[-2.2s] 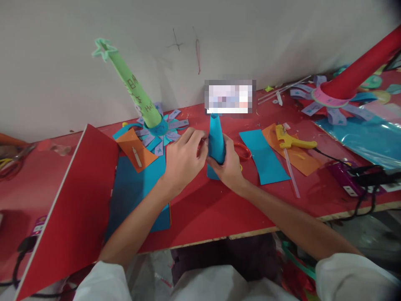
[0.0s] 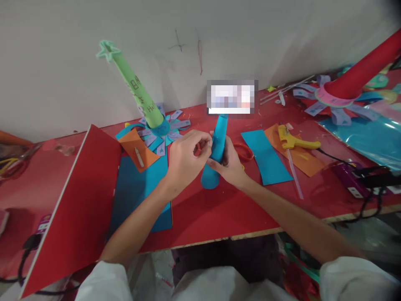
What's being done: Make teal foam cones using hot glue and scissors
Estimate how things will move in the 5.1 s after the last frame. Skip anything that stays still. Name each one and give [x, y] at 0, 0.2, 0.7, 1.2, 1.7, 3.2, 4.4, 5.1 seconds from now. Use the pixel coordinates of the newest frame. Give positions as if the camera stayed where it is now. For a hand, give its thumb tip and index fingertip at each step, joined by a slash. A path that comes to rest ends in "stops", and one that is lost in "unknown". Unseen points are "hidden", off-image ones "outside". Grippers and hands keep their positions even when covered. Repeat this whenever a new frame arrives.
teal foam cone: [217, 152] [220, 153] [221, 156] [221, 157] [222, 158] [225, 161] [222, 164] [224, 156]
left hand: [207, 144]/[211, 147] [210, 145]/[214, 150] [209, 146]/[213, 150] [210, 145]/[212, 150] [211, 145]/[212, 150] [215, 145]/[211, 149] [215, 148]/[213, 153] [214, 152]/[216, 158]
right hand: [205, 159]/[210, 137] [205, 158]/[211, 142] [209, 157]/[211, 147] [210, 160]/[211, 150] [212, 161]/[213, 154] [218, 165]/[212, 157] [211, 159]/[213, 156] [211, 157]/[217, 136]

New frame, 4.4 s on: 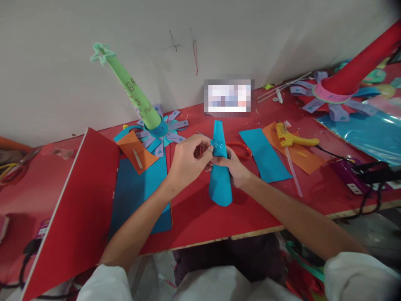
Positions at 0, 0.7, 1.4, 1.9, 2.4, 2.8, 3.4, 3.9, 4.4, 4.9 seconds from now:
left hand: [212, 148]/[211, 154] [212, 152]/[214, 158] [212, 149]/[213, 154] [212, 149]/[213, 153] [211, 147]/[210, 151] [212, 146]/[211, 152] [216, 149]/[215, 153] [219, 153]/[216, 155] [217, 148]/[211, 142] [220, 150]/[215, 131]
right hand: [208, 160]/[211, 156] [208, 157]/[214, 136] [211, 158]/[215, 144] [212, 159]/[216, 145] [213, 158]/[213, 141] [213, 157]/[211, 138] [212, 157]/[210, 136] [208, 158]/[209, 137] [207, 161]/[207, 134] [206, 163]/[208, 132]

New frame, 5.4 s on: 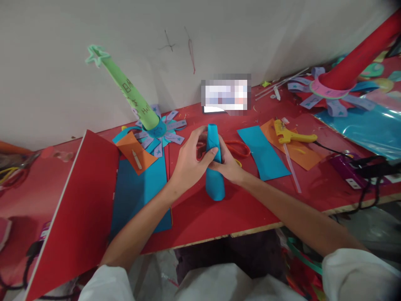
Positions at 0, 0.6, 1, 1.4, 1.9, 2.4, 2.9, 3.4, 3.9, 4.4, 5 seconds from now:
teal foam cone: [215, 161] [216, 164] [218, 164] [218, 165] [217, 165] [217, 166] [216, 166] [215, 165] [215, 166] [214, 165] [206, 157]
left hand: [218, 148]/[212, 128] [208, 139]/[207, 130] [213, 144]/[210, 132] [213, 144]/[210, 131] [214, 143]/[211, 132] [214, 143]/[211, 132] [214, 143]/[210, 132] [212, 143]/[210, 133] [213, 143]/[210, 134] [210, 141]/[209, 133] [196, 130]/[192, 124]
right hand: [201, 162]/[203, 130] [205, 155]/[204, 131] [212, 146]/[203, 133] [210, 147]/[202, 135] [212, 143]/[200, 136] [212, 143]/[201, 136] [212, 147]/[201, 137] [210, 144]/[200, 137] [211, 147]/[201, 137] [207, 153]/[202, 135] [218, 136]/[204, 142]

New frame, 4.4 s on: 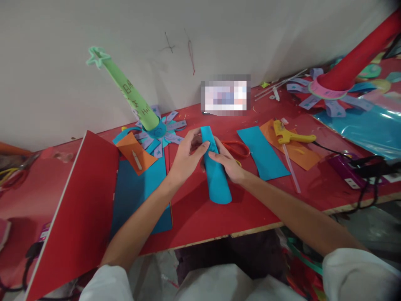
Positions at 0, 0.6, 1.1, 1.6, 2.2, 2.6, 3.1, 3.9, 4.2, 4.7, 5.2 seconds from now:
teal foam cone: [214, 166] [206, 157] [211, 154] [208, 154] [208, 152] [208, 157] [210, 160] [209, 161] [210, 161] [210, 156] [210, 157]
left hand: [210, 142]/[209, 133] [196, 131]/[192, 125] [204, 137]/[197, 126] [207, 140]/[197, 136] [206, 139]/[200, 135] [205, 137]/[203, 127] [208, 138]/[205, 129] [206, 136]/[202, 138] [204, 134]/[203, 140] [213, 144]/[206, 129] [209, 140]/[207, 132]
right hand: [207, 153]/[202, 136] [217, 136]/[204, 143] [200, 156]/[198, 143] [200, 157]/[199, 139] [200, 155]/[199, 141] [200, 160]/[196, 142] [203, 162]/[200, 159] [200, 164]/[202, 163] [201, 162]/[201, 160] [199, 159]/[198, 144] [200, 161]/[198, 141]

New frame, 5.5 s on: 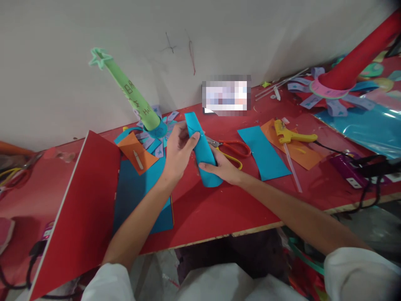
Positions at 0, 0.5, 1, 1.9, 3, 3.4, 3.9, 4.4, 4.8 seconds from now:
teal foam cone: [203, 151] [203, 151] [203, 153] [196, 162] [206, 155] [210, 151] [205, 164] [199, 161] [192, 161]
left hand: [201, 132]/[196, 128] [201, 132]/[197, 129] [200, 132]/[194, 129] [177, 126]/[196, 132] [201, 131]/[205, 134] [196, 140]/[207, 146] [197, 151]/[201, 147] [197, 150]/[197, 147] [192, 147]/[194, 149]
right hand: [198, 164]/[194, 146] [197, 164]/[195, 150] [196, 166]/[195, 152] [198, 170]/[190, 162] [204, 164]/[195, 155] [208, 152]/[201, 149] [203, 147]/[191, 162] [193, 164]/[191, 153] [196, 161]/[194, 168]

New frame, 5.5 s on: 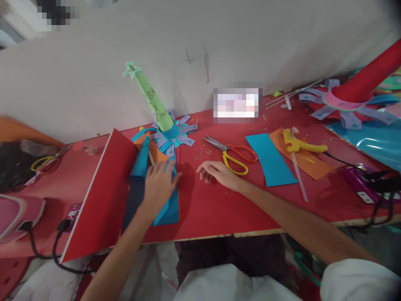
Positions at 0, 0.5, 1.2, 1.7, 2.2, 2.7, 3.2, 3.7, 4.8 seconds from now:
large teal foam sheet: [150, 194] [150, 194] [150, 198] [166, 197] [193, 183] [214, 177] [215, 173] [218, 169] [200, 173]
left hand: [175, 171]/[172, 160] [178, 174]/[179, 165] [163, 167]/[164, 155] [188, 164]/[189, 147] [216, 165]/[217, 149] [188, 151]/[186, 139] [192, 155]/[190, 157] [195, 156]/[198, 156] [191, 160]/[193, 157]
right hand: [203, 164]/[199, 173] [201, 165]/[198, 174] [199, 168]/[199, 174] [208, 158]/[201, 156] [215, 148]/[221, 155] [228, 138]/[245, 145] [225, 141]/[231, 147] [229, 138]/[236, 143] [221, 148]/[220, 149]

